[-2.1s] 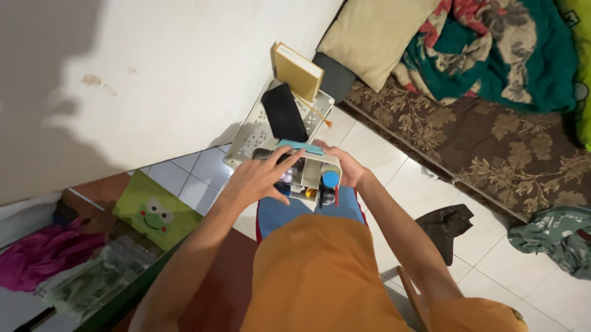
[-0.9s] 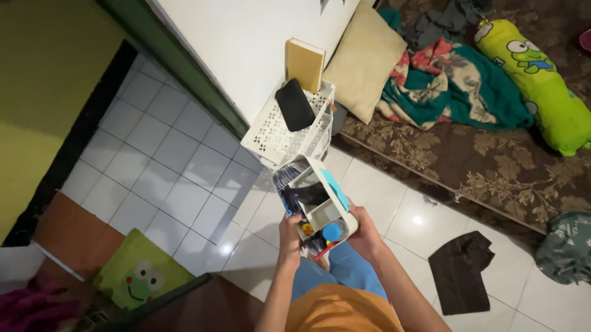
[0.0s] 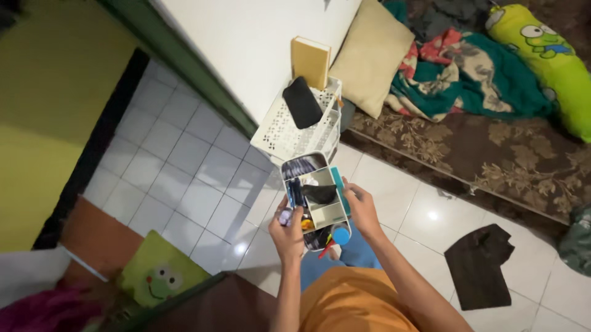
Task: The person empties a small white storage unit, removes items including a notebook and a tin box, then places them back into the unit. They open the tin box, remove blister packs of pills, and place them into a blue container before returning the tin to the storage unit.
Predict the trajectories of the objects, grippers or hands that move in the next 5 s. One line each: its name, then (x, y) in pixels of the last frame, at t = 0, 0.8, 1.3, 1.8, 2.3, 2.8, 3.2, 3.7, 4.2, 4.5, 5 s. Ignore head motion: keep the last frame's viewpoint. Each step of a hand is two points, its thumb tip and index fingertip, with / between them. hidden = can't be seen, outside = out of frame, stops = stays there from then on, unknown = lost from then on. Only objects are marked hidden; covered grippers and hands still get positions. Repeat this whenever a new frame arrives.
white compartment organizer box: (314, 201) (303, 181) (284, 129) (286, 132) (283, 125) (281, 125) (273, 155) (280, 152) (284, 123) (286, 125) (287, 116)
turquoise plastic tray: (340, 189) (339, 174) (339, 109) (307, 104) (306, 100) (296, 100) (296, 100) (295, 98) (306, 88) (311, 88) (314, 87)
pill blister pack: (285, 217) (273, 192) (266, 134) (271, 132) (271, 122) (269, 127) (258, 168) (259, 161) (259, 117) (260, 117) (260, 105)
left hand: (299, 205)/(287, 193) (290, 183)/(277, 172) (278, 137)/(267, 132) (282, 137)/(268, 138) (282, 132)/(266, 132) (279, 133)/(265, 132) (267, 166)/(255, 164) (273, 166)/(258, 158) (271, 129)/(263, 119) (272, 130)/(266, 122) (272, 117)/(269, 110)
right hand: (345, 186)/(339, 189) (355, 162)/(351, 162) (351, 105)/(352, 100) (314, 82)/(320, 77) (317, 80)/(313, 71) (332, 107)/(332, 99) (326, 138)/(325, 130) (305, 121)/(300, 100) (310, 101)/(317, 86) (313, 100)/(320, 86) (302, 102)/(315, 95)

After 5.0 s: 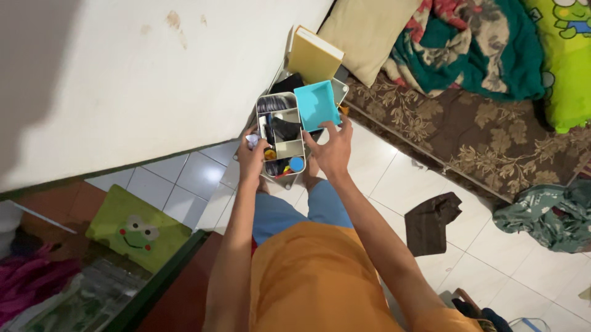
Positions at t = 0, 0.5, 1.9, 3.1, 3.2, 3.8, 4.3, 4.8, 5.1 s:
pill blister pack: (252, 141) (251, 150) (303, 139) (298, 110) (298, 110) hidden hidden hidden hidden
pill blister pack: hidden hidden (248, 173) (280, 147) (296, 125) (293, 108) stops
left hand: (265, 144)/(260, 128) (263, 150)/(254, 133) (255, 166)/(260, 155) (280, 151)/(277, 140) (280, 149)/(275, 134) (271, 177)/(263, 165) (271, 176)/(267, 178) (263, 172)/(260, 165) (265, 165)/(264, 155)
right hand: (304, 135)/(320, 127) (302, 138)/(318, 130) (310, 158)/(312, 154) (288, 154)/(290, 145) (300, 143)/(303, 135) (289, 128)/(291, 125) (283, 168)/(280, 162) (289, 167)/(286, 160) (282, 117)/(285, 112)

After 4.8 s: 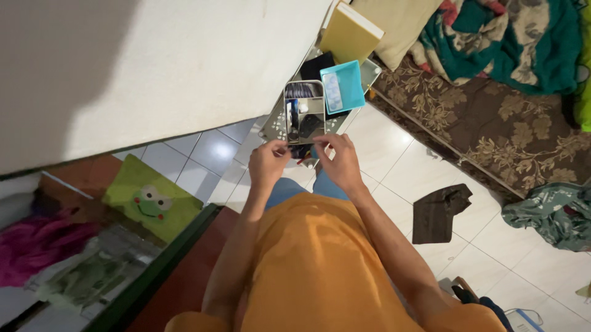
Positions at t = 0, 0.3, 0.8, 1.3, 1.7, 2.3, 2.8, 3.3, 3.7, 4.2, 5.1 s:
pill blister pack: hidden hidden hidden (308, 117) (338, 112) (337, 92) (335, 90) hidden hidden hidden hidden
pill blister pack: hidden hidden hidden hidden (296, 127) (299, 120) (318, 110) (335, 87) (333, 89) (336, 80) (336, 80)
left hand: (289, 150)/(286, 143) (294, 143)/(293, 133) (291, 153)/(292, 143) (305, 136)/(283, 108) (296, 138)/(290, 127) (300, 144)/(296, 138) (322, 129)/(309, 113) (314, 135)/(305, 118) (303, 118)/(297, 105) (315, 91)/(308, 92) (296, 120)/(289, 111)
right hand: (319, 148)/(316, 140) (314, 96)/(316, 91) (312, 92)/(315, 93) (327, 115)/(332, 114) (357, 112)/(359, 107) (346, 99)/(351, 99) (328, 123)/(325, 122) (340, 87)/(339, 85) (333, 97)/(340, 94) (341, 108)/(340, 95) (352, 98)/(350, 94)

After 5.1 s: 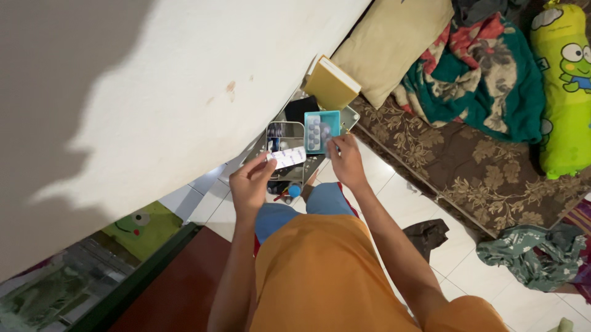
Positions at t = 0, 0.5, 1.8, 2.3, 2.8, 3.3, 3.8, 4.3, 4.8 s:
pill blister pack: (287, 158) (287, 168) (267, 162) (265, 161) (282, 154) (278, 171) (285, 176) (297, 161) (314, 132)
pill blister pack: hidden hidden hidden hidden (298, 156) (328, 138) (315, 134) (315, 133) hidden
left hand: (273, 162)/(267, 151) (271, 161)/(271, 152) (273, 173)/(267, 160) (275, 175)/(269, 162) (286, 153)/(291, 149) (275, 163)/(275, 158) (283, 168)/(285, 161) (294, 157)/(295, 149) (300, 172)/(292, 153)
right hand: (329, 142)/(328, 138) (313, 141)/(312, 130) (280, 134)/(287, 128) (283, 129)/(291, 130) (315, 163)/(317, 158) (328, 147)/(332, 137) (314, 144)/(320, 137) (302, 166)/(304, 155) (324, 136)/(325, 126)

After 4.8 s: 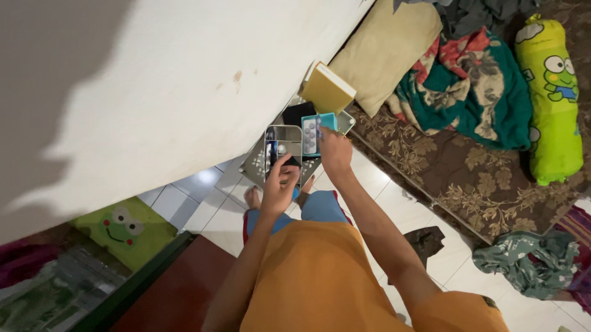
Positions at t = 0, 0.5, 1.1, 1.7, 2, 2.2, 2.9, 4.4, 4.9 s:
pill blister pack: hidden hidden hidden hidden hidden (282, 142) (318, 142) (327, 133) hidden
pill blister pack: hidden hidden hidden hidden hidden hidden (282, 167) (282, 162) (314, 143)
left hand: (296, 173)/(289, 156) (284, 176)/(278, 161) (284, 172)/(279, 160) (275, 177)/(270, 163) (276, 175)/(271, 163) (272, 165)/(283, 157) (287, 166)/(284, 156) (290, 167)/(290, 159) (288, 159)/(293, 153)
right hand: (320, 139)/(321, 130) (325, 141)/(327, 137) (320, 133)/(318, 124) (288, 136)/(278, 132) (292, 137)/(281, 125) (298, 155)/(288, 139) (319, 155)/(323, 145) (326, 143)/(329, 132) (316, 152)/(315, 146)

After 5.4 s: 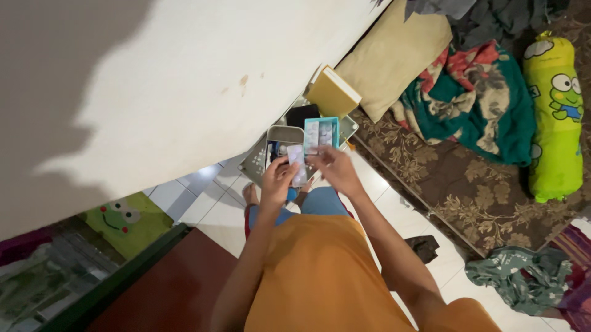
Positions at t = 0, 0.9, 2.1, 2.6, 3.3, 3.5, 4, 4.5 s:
pill blister pack: (296, 165) (312, 138) stops
left hand: (294, 167)/(292, 160) (260, 192)/(256, 185) (273, 191)/(265, 194) (275, 191)/(266, 189) (263, 189)/(264, 179) (263, 183)/(266, 175) (267, 181)/(265, 169) (266, 180)/(266, 170)
right hand: (312, 159)/(315, 149) (277, 179)/(273, 171) (276, 195)/(273, 186) (274, 195)/(270, 186) (261, 205)/(266, 197) (262, 192)/(273, 191) (266, 191)/(270, 190) (266, 190)/(268, 193)

